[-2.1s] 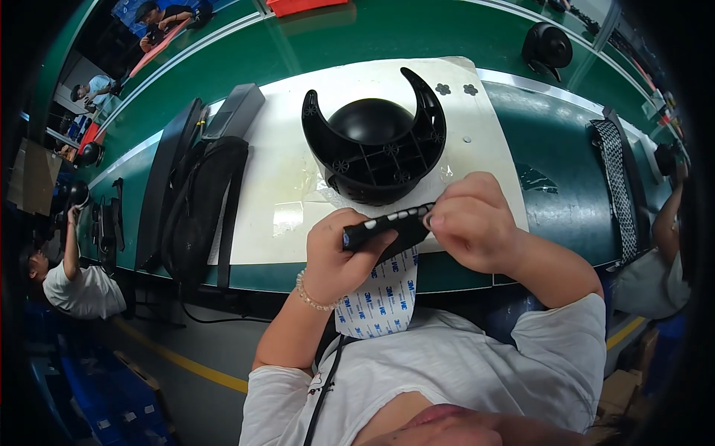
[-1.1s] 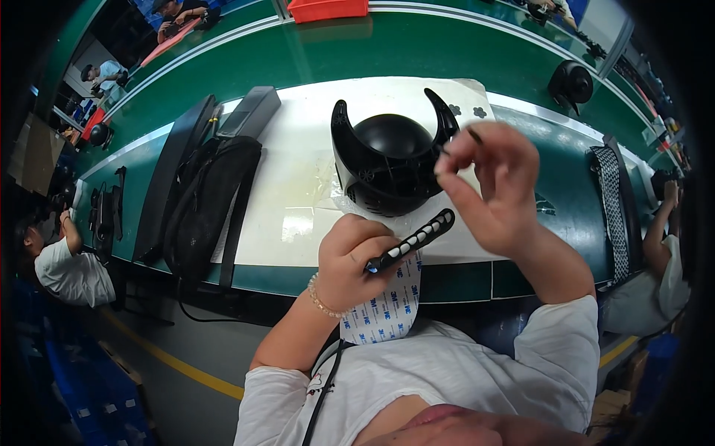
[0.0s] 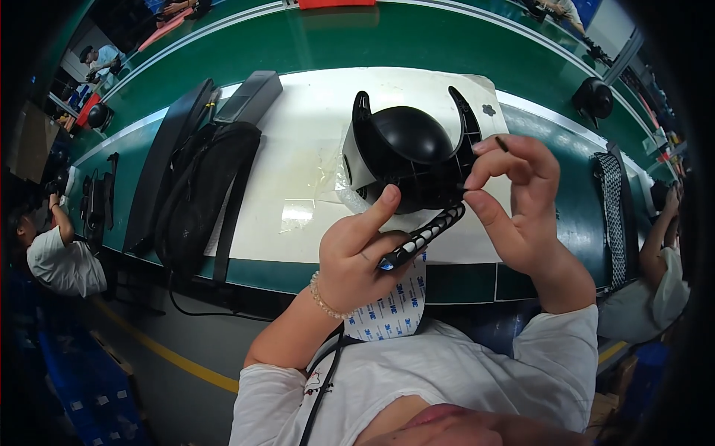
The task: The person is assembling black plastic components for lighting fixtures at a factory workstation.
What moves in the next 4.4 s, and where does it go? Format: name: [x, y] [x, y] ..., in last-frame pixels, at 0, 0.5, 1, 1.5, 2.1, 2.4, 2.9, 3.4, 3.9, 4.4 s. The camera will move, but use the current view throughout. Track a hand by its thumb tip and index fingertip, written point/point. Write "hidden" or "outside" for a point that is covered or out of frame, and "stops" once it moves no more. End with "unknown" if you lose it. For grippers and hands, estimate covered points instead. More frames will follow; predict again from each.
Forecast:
left hand: [404, 245]/[402, 231] [406, 247]/[396, 241] [406, 244]/[393, 240] [405, 246]/[390, 240] [404, 244]/[389, 242] [404, 244]/[386, 243] [409, 249]/[387, 241] [402, 246]/[385, 241] [396, 253]/[390, 243] [415, 245]/[398, 239]
right hand: [471, 197]/[495, 138] [454, 201]/[464, 140] [466, 217]/[471, 187] [476, 161]/[474, 156] [481, 183]/[474, 165] [488, 185]/[492, 149] [441, 251]/[438, 252] [426, 278]/[423, 285] [425, 273]/[411, 293] [418, 183]/[428, 109]

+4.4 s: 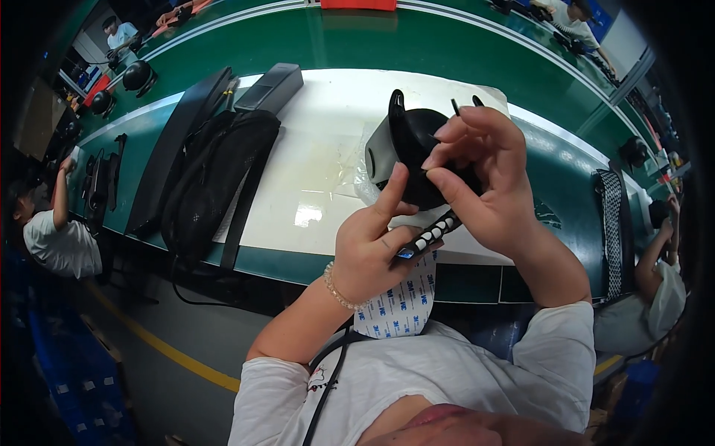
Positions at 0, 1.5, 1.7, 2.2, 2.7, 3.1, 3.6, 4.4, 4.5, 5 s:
black round light fixture with crescent base: [419, 153] [419, 153] [419, 153] [419, 153] [419, 153] [419, 153] [437, 156] [490, 40] [515, 51] [515, 51]
black adhesive pad sheet with 3M backing: [410, 268] [410, 262] [411, 263] [414, 261] [414, 256] [413, 257] [415, 255] [416, 261] [415, 260] [416, 231]
left hand: [428, 243]/[413, 235] [427, 238]/[404, 238] [426, 239]/[408, 236] [426, 237]/[408, 233] [422, 235]/[402, 234] [420, 233]/[403, 228] [422, 231]/[400, 233] [427, 246]/[414, 235] [425, 245]/[413, 235] [436, 193]/[429, 166]
right hand: [441, 180]/[461, 111] [411, 108]/[408, 52] [420, 116]/[407, 65] [492, 93]/[489, 86] [490, 107]/[483, 120] [490, 118]/[488, 113] [495, 97]/[466, 97] [478, 79]/[481, 72] [479, 82]/[485, 76] [442, 92]/[438, 84]

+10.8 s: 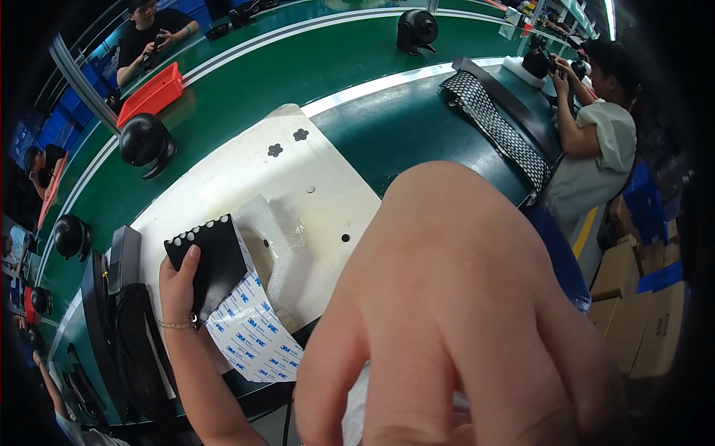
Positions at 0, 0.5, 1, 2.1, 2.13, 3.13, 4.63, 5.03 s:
black round light fixture with crescent base: [146, 143] [146, 143] [146, 143] [204, 97] [207, 95] [217, 259] [188, 292] [188, 292]
black adhesive pad sheet with 3M backing: [229, 294] [226, 295] [226, 294] [237, 292] [239, 294] [250, 388] [248, 362] [246, 361]
left hand: [193, 246]/[197, 244] [189, 248]/[194, 246] [190, 247]/[195, 243] [209, 244]/[209, 236] [208, 244]/[209, 237] [231, 382]/[216, 370] [248, 347]/[236, 357] [245, 347]/[235, 356]

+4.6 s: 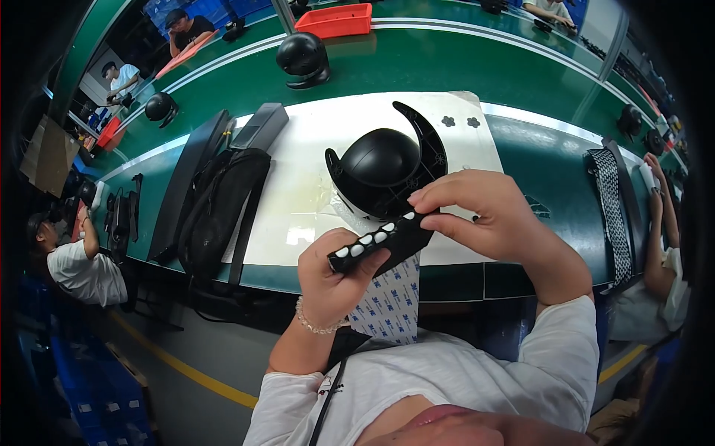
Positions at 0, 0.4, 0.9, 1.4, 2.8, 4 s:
left hand: [386, 252]/[368, 254] [381, 251]/[363, 255] [380, 254]/[368, 258] [385, 256]/[368, 267] [394, 247]/[388, 234] [395, 241]/[384, 232]
right hand: [432, 228]/[422, 208] [429, 220]/[431, 211] [416, 239]/[416, 229] [419, 234]/[424, 203] [427, 185]/[424, 124] [447, 210]/[439, 185]

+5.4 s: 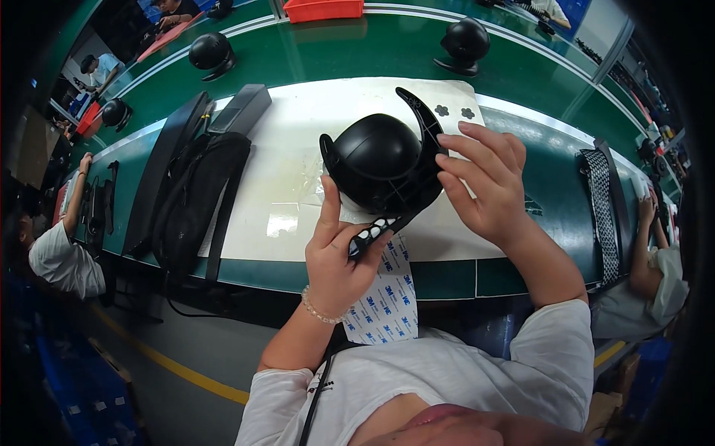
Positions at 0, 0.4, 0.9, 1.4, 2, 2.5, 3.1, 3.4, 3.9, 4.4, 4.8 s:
black adhesive pad sheet with 3M backing: [381, 264] [378, 272] [377, 266] [381, 264] [381, 281] [383, 276] [389, 279] [391, 276] [389, 276] [395, 272] [394, 270]
left hand: [382, 234]/[369, 231] [381, 267]/[358, 258] [386, 265]/[361, 253] [387, 264]/[359, 259] [390, 263]/[373, 255] [395, 254]/[374, 250] [398, 250]/[381, 242] [401, 246]/[382, 240] stops
right hand: [448, 175]/[447, 163] [419, 252]/[416, 220] [429, 236]/[433, 228] [430, 238]/[436, 218] [411, 262]/[426, 255] [412, 212]/[422, 153] [403, 224]/[369, 205] [382, 175]/[373, 99] [362, 158]/[337, 103] [439, 88]/[438, 81] [428, 99]/[421, 94]

